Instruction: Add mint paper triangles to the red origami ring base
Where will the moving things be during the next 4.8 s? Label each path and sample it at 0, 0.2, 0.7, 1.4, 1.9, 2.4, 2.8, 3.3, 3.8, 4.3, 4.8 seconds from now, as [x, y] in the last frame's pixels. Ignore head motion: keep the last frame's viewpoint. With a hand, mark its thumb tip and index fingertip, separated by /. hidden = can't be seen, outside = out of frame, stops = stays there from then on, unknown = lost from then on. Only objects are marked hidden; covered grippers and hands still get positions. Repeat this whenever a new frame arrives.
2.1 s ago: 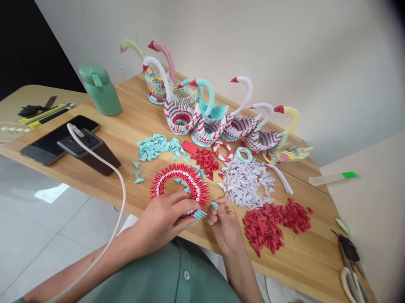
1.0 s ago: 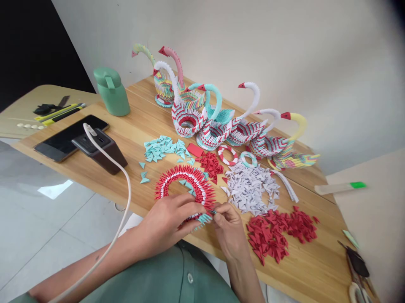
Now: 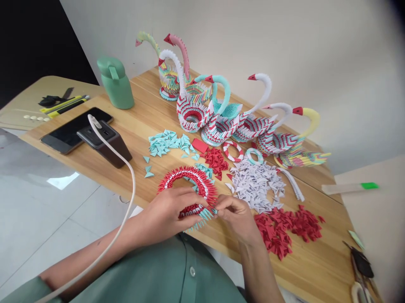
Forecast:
red and white origami ring base: [187, 194] [186, 193] [189, 197] [185, 176] [187, 176] [188, 176] [189, 172] [181, 169] [185, 173] [194, 180] [193, 182]
mint paper triangle: [215, 211] [214, 208] [216, 211] [210, 197] [209, 199] [206, 197] [207, 194] hidden hidden hidden hidden
mint paper triangle: hidden hidden hidden hidden hidden hidden hidden hidden [215, 198] [223, 210] [219, 210]
left hand: [200, 216]/[209, 208] [199, 212]/[208, 205] [201, 213]/[209, 205] [201, 200]/[202, 194] [202, 200]/[205, 189] [205, 199]/[207, 190] [197, 195]/[204, 185] [192, 188]/[197, 175] [195, 193]/[199, 182] [203, 204]/[208, 193] [206, 206]/[210, 193]
right hand: [216, 210]/[215, 210] [216, 207]/[214, 208] [217, 209]/[217, 209] [213, 196]/[215, 195] [212, 197]/[210, 196] [209, 193]/[207, 198] [202, 196]/[196, 192] [227, 192]/[221, 188] [217, 198]/[216, 202] [222, 210]/[220, 209] [220, 211]/[218, 207]

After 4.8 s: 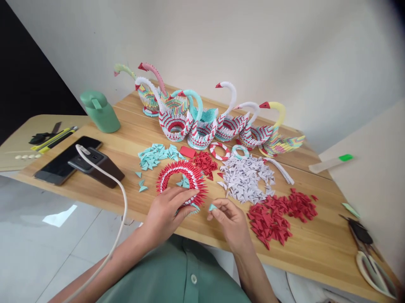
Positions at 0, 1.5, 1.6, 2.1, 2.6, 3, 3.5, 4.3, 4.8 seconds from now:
red and white origami ring base: [181, 186] [178, 190] [178, 191] [177, 194] [179, 198] [175, 190] [178, 190] [172, 184] [176, 186]
mint paper triangle: [211, 208] [206, 214] [205, 214] [204, 213] [207, 216] [203, 208] [201, 207] hidden hidden
left hand: [196, 205]/[198, 193] [198, 212]/[194, 205] [198, 212]/[194, 206] [198, 214]/[196, 207] [199, 215]/[195, 207] [198, 209]/[194, 204] [199, 210]/[195, 202] [188, 204]/[186, 200] [187, 208]/[186, 204]
right hand: [212, 208]/[210, 205] [209, 215]/[209, 212] [208, 214]/[209, 213] [206, 213]/[206, 214] [209, 214]/[210, 216] [206, 209]/[205, 212] [205, 204]/[204, 202] [215, 194]/[211, 193] [207, 186]/[201, 186]

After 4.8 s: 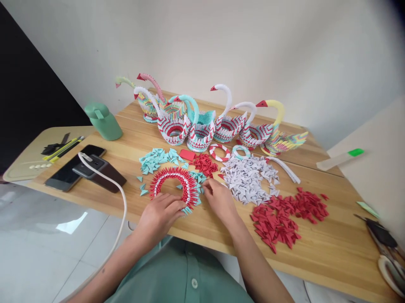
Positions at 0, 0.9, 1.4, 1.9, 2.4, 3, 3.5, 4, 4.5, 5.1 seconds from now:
red and white origami ring base: [174, 189] [185, 190] [187, 191] [186, 191] [184, 191] [183, 194] [184, 197] [183, 199] [181, 191] [183, 186]
mint paper triangle: [202, 189] [216, 209] [212, 213] [213, 210] [212, 211] [215, 210] [213, 213] [211, 213] [208, 207] [203, 204]
left hand: [185, 209]/[184, 206] [200, 211]/[199, 205] [202, 213]/[201, 206] [200, 211]/[204, 202] [199, 212]/[202, 205] [198, 214]/[203, 206] [199, 216]/[203, 207] [200, 213]/[200, 203] [198, 210]/[200, 204] [199, 206]/[201, 201]
right hand: [207, 187]/[201, 188] [220, 206]/[219, 207] [215, 210]/[213, 207] [218, 208]/[215, 206] [214, 211]/[215, 210] [217, 210]/[217, 209] [215, 211]/[216, 212] [213, 211]/[214, 212] [210, 205]/[207, 203] [204, 202]/[203, 210]

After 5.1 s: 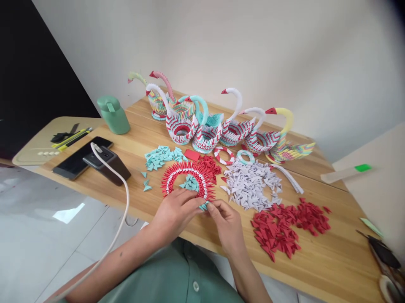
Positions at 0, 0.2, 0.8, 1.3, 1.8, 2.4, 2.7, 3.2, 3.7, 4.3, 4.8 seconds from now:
red and white origami ring base: [188, 185] [192, 181] [179, 182] [182, 186] [182, 188] [185, 188] [186, 187] [189, 191] [180, 184] [179, 184] [171, 212]
mint paper triangle: hidden hidden [207, 184] [215, 198] [216, 209] [217, 213] [215, 212] [218, 216] hidden hidden hidden
left hand: [204, 207]/[205, 201] [204, 198]/[204, 193] [192, 200]/[193, 197] [197, 204]/[198, 200] [196, 205]/[197, 201] [200, 205]/[200, 201] [199, 204]/[200, 201] [203, 210]/[206, 206] [194, 199]/[196, 196] [190, 205]/[192, 201] [187, 239]/[189, 233]
right hand: [208, 203]/[206, 211] [205, 202]/[202, 207] [209, 186]/[208, 184] [221, 201]/[212, 196] [217, 210]/[216, 209] [220, 210]/[222, 213] [215, 213]/[215, 210] [221, 215]/[219, 213] [221, 214]/[217, 212] [210, 268]/[204, 264] [193, 232]/[195, 223]

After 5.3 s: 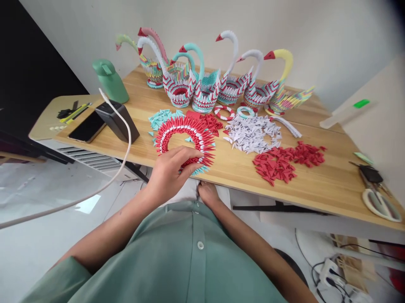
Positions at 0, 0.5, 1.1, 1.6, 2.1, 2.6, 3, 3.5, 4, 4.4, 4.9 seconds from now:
red and white origami ring base: [184, 144] [175, 137] [190, 123] [200, 118] [196, 122] [193, 124] [195, 124] [193, 124] [195, 124] [197, 125] [199, 127]
mint paper triangle: hidden [217, 216] [234, 140] [233, 140] [225, 146] [224, 146] [224, 146] [230, 142] [227, 146] [226, 146] [226, 150]
left hand: [200, 162]/[202, 157] [188, 151]/[190, 147] [201, 136]/[204, 134] [212, 129]/[213, 129] [212, 133]/[212, 131] [210, 135]/[210, 132] [212, 133]/[212, 132] [209, 133]/[209, 132] [212, 134]/[212, 133] [213, 135]/[213, 133] [215, 137]/[215, 135]

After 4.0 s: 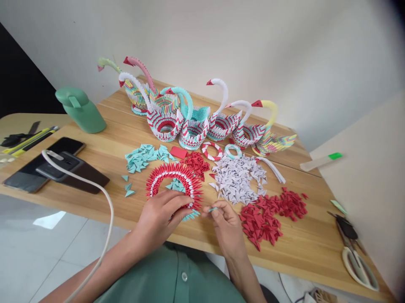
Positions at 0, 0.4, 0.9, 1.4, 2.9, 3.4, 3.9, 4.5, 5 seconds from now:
red and white origami ring base: [174, 189] [176, 189] [178, 193] [177, 196] [172, 192] [164, 187] [168, 193] [175, 200] [175, 200]
mint paper triangle: [210, 210] [209, 209] [209, 213] [209, 218] [193, 211] hidden hidden hidden hidden
mint paper triangle: hidden hidden hidden hidden hidden [196, 191] [205, 201] [207, 214] [205, 215]
left hand: [192, 207]/[193, 203] [193, 207]/[193, 202] [195, 211]/[196, 206] [195, 215]/[196, 209] [191, 210]/[191, 206] [181, 205]/[182, 201] [186, 210]/[187, 206] [192, 219]/[193, 213] [193, 218]/[193, 212]
right hand: [213, 208]/[211, 208] [213, 208]/[210, 209] [210, 212]/[210, 212] [211, 216]/[209, 216] [194, 210]/[192, 217] [198, 193]/[195, 191] [205, 202]/[201, 200] [206, 213]/[207, 215] [206, 215]/[208, 216]

